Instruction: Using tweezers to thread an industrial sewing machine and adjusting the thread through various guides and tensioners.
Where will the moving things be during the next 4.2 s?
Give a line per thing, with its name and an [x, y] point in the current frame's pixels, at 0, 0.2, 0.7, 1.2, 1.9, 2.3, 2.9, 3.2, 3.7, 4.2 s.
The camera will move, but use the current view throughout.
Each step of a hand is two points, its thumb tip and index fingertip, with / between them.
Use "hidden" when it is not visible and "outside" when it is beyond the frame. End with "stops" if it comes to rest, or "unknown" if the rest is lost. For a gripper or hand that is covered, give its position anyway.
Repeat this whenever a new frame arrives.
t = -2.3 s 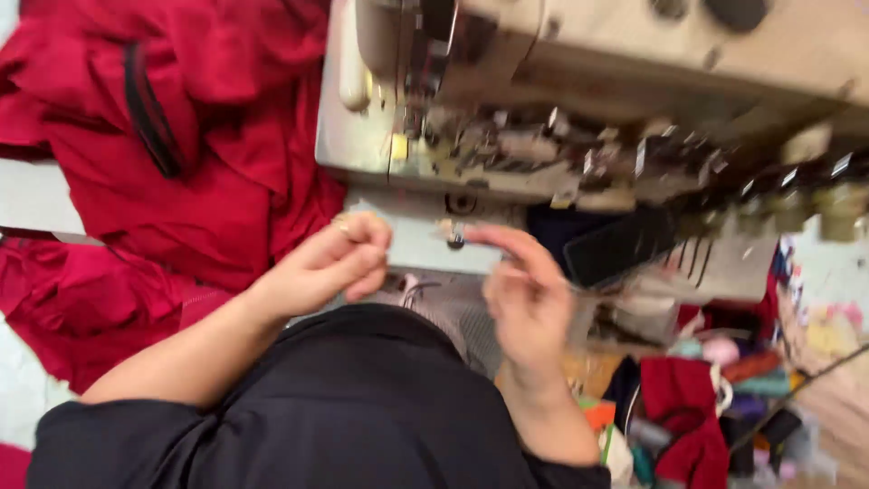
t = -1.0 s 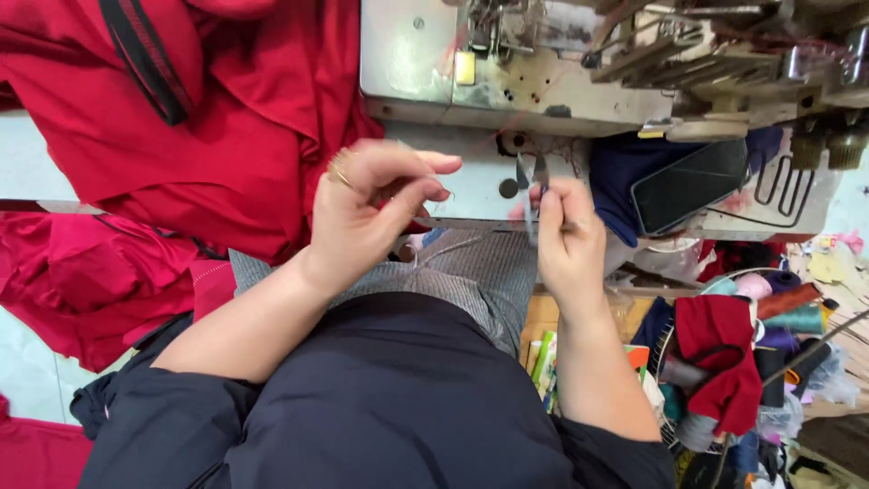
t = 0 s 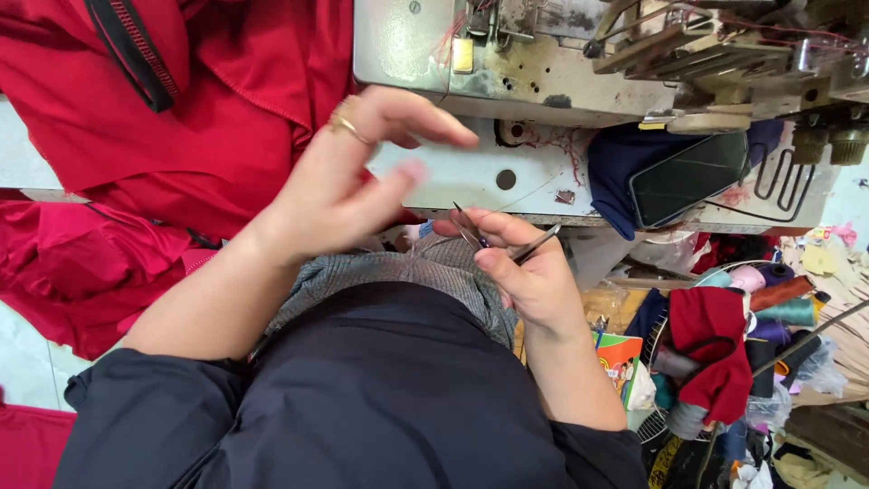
thread snips with blue handle: [474, 235] [476, 245] [488, 235] [489, 234] [504, 230] [524, 216] [488, 214] [498, 222] [530, 179] [552, 148]
long metal tweezers: [535, 244] [534, 248] [544, 249] [544, 250] [555, 236] [573, 208] [551, 224] [536, 238] [563, 182] [644, 277]
thin red sewing thread: [449, 84] [446, 97] [479, 192] [475, 186] [476, 181] [476, 185] [502, 175] [501, 175] [462, 145] [487, 176]
left hand: [423, 158]/[446, 127] [502, 223]/[481, 168] [486, 203]/[454, 172] [477, 197]/[444, 171] [477, 194]/[445, 164] [469, 189]/[464, 185] [500, 175]/[467, 136] [497, 162]/[486, 169] [464, 112]/[440, 134] [495, 148]/[482, 156]
right hand: [482, 257]/[473, 220] [480, 253]/[468, 233] [493, 255]/[483, 213] [488, 254]/[477, 218] [497, 245]/[488, 211] [533, 203]/[495, 158] [489, 235]/[482, 193] [489, 238]/[472, 198] [560, 166]/[561, 141] [648, 286]/[612, 214]

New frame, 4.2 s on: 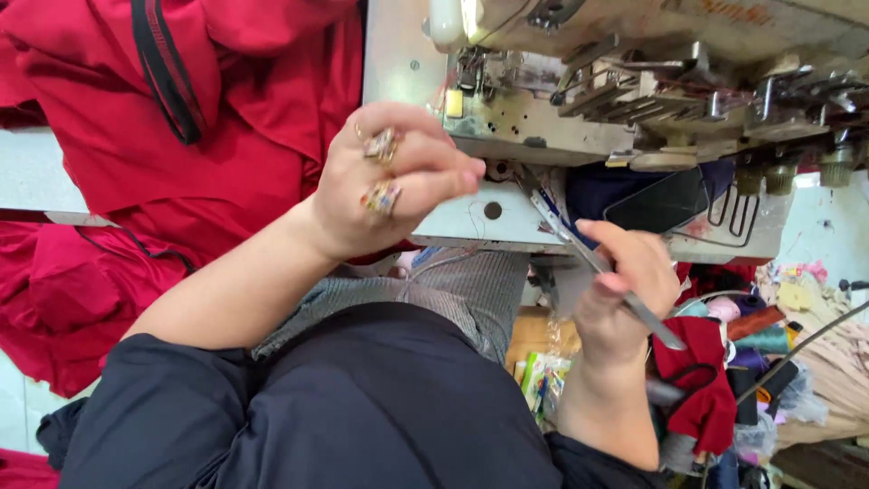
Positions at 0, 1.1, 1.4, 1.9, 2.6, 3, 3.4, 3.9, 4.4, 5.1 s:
long metal tweezers: [611, 281] [570, 247] [568, 239] [560, 223] [565, 217] [564, 214] [565, 211] [577, 191] [553, 108] [536, 91]
thin red sewing thread: [475, 190] [497, 199] [480, 195] [471, 183] [473, 184] [470, 183] [471, 184] [487, 168] [475, 73] [477, 63]
left hand: [481, 169]/[471, 172] [479, 204]/[489, 202] [474, 205]/[482, 201] [470, 194]/[476, 189] [469, 193]/[475, 187] [466, 193]/[473, 185] [466, 193]/[472, 188] [446, 164]/[449, 127] [444, 58]/[431, 46] [427, 39]/outside
right hand: [612, 286]/[583, 230] [543, 239]/[543, 222] [528, 230]/[541, 215] [521, 216]/[535, 208] [526, 208]/[538, 203] [525, 207]/[536, 202] [526, 204]/[536, 197] [529, 178]/[541, 176] [519, 92]/[523, 97] [520, 85]/[529, 86]

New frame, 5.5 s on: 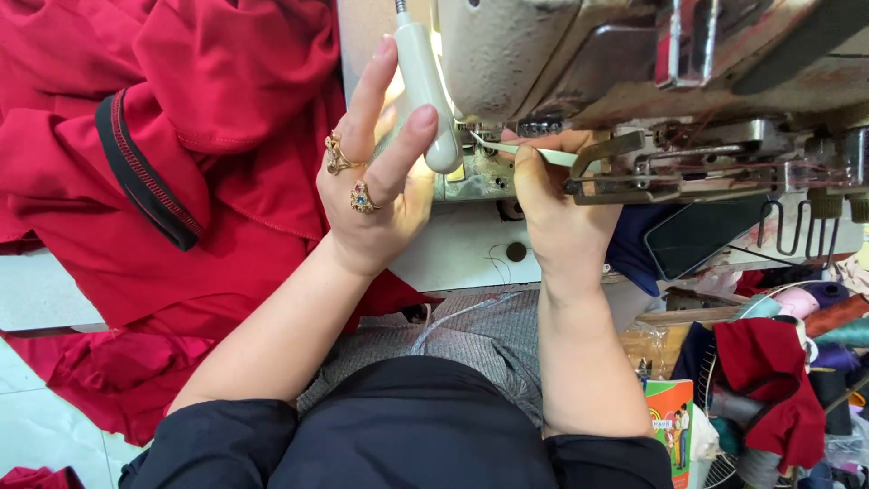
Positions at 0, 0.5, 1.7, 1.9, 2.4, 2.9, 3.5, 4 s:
left hand: [415, 131]/[428, 118] [433, 138]/[443, 123] [432, 140]/[449, 116] [432, 142]/[445, 121] [431, 134]/[445, 110] [429, 135]/[444, 109] [443, 144]/[445, 124] [440, 155]/[448, 126]
right hand: [525, 146]/[533, 150] [530, 145]/[554, 141] [529, 146]/[563, 140] [526, 146]/[563, 141] [525, 143]/[552, 143] [526, 144]/[550, 145] [528, 143]/[557, 140] [524, 144]/[546, 146]

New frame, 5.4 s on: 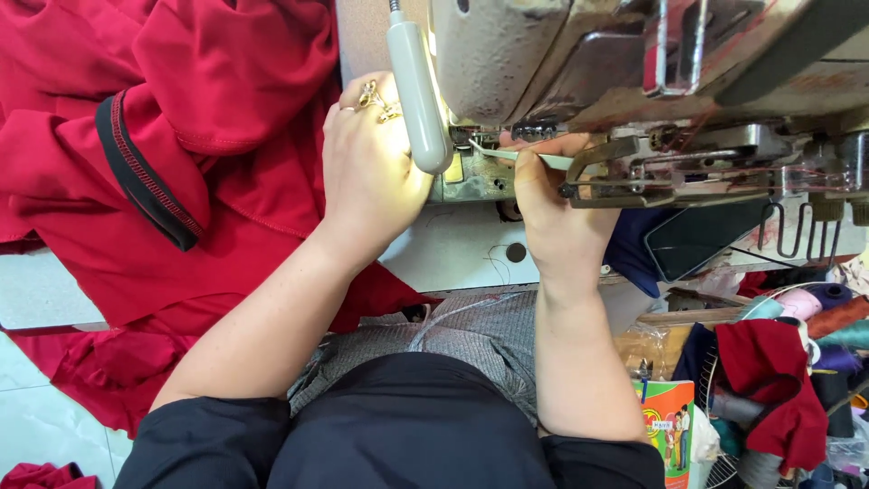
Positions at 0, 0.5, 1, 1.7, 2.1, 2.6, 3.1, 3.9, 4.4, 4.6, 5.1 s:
long metal tweezers: [546, 159] [545, 155] [545, 152] [551, 143] stops
left hand: [421, 137]/[443, 129] [425, 135]/[445, 125] [424, 132]/[443, 126] [425, 141]/[446, 122] [426, 139]/[448, 124] [427, 141]/[448, 116] [426, 131]/[445, 118] [423, 149]/[431, 132] [432, 153]/[433, 131] [435, 143]/[440, 120] [432, 158]/[438, 123]
right hand: [524, 151]/[539, 156] [526, 150]/[546, 148] [525, 150]/[553, 145] [531, 147]/[524, 159] [529, 144]/[543, 154] [528, 143]/[535, 149] [526, 141]/[536, 149] [527, 137]/[534, 167] [534, 137]/[546, 136] [532, 136]/[542, 136] [528, 137]/[549, 134]

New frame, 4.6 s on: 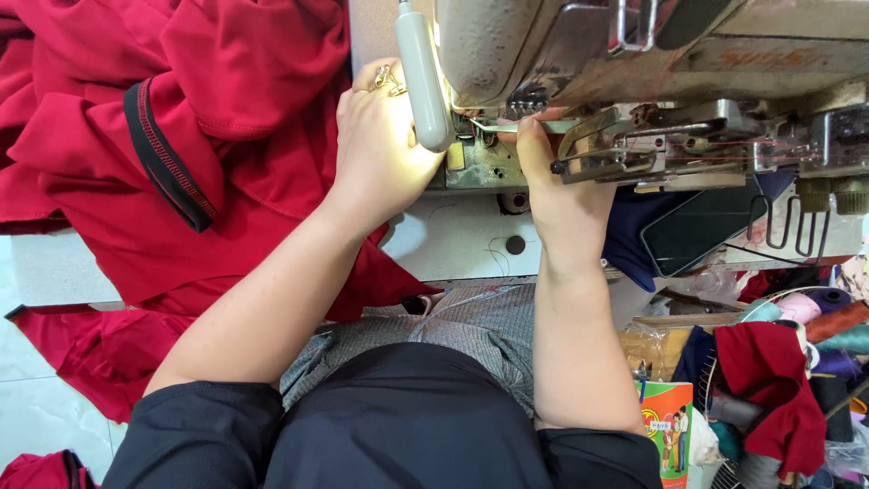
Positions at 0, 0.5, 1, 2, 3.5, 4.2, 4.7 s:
long metal tweezers: [546, 126] [546, 127] [543, 127] [621, 226] [801, 231] stops
left hand: [439, 131]/[444, 110] [435, 144]/[441, 112] [435, 123]/[447, 105] [409, 128]/[405, 134] [450, 107]/[435, 104] [431, 114]/[416, 128] [430, 116]/[416, 127]
right hand: [529, 124]/[538, 125] [526, 125]/[545, 122] [532, 125]/[548, 122] [573, 214]/[581, 197] outside [512, 168]/[509, 112] [507, 171]/[499, 120]

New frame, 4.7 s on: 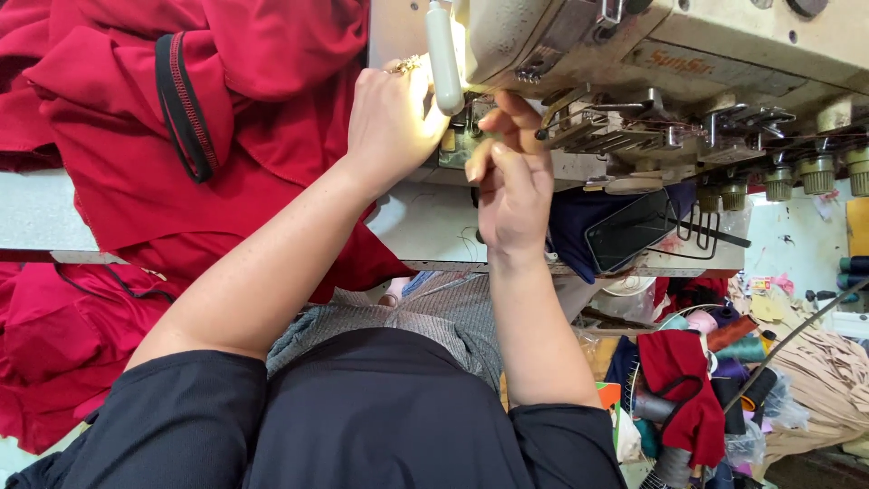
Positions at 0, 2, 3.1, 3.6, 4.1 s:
thread snips with blue handle: hidden [528, 227] [529, 222] [522, 224] [534, 299]
thin red sewing thread: [470, 120] [456, 111] [452, 103] stops
left hand: [436, 99]/[423, 106] [437, 95]/[422, 81] unknown
right hand: [497, 145]/[496, 101] [541, 241]/[534, 235] [535, 221]/[532, 211] [539, 232]/[530, 218] [555, 257]/[552, 238]

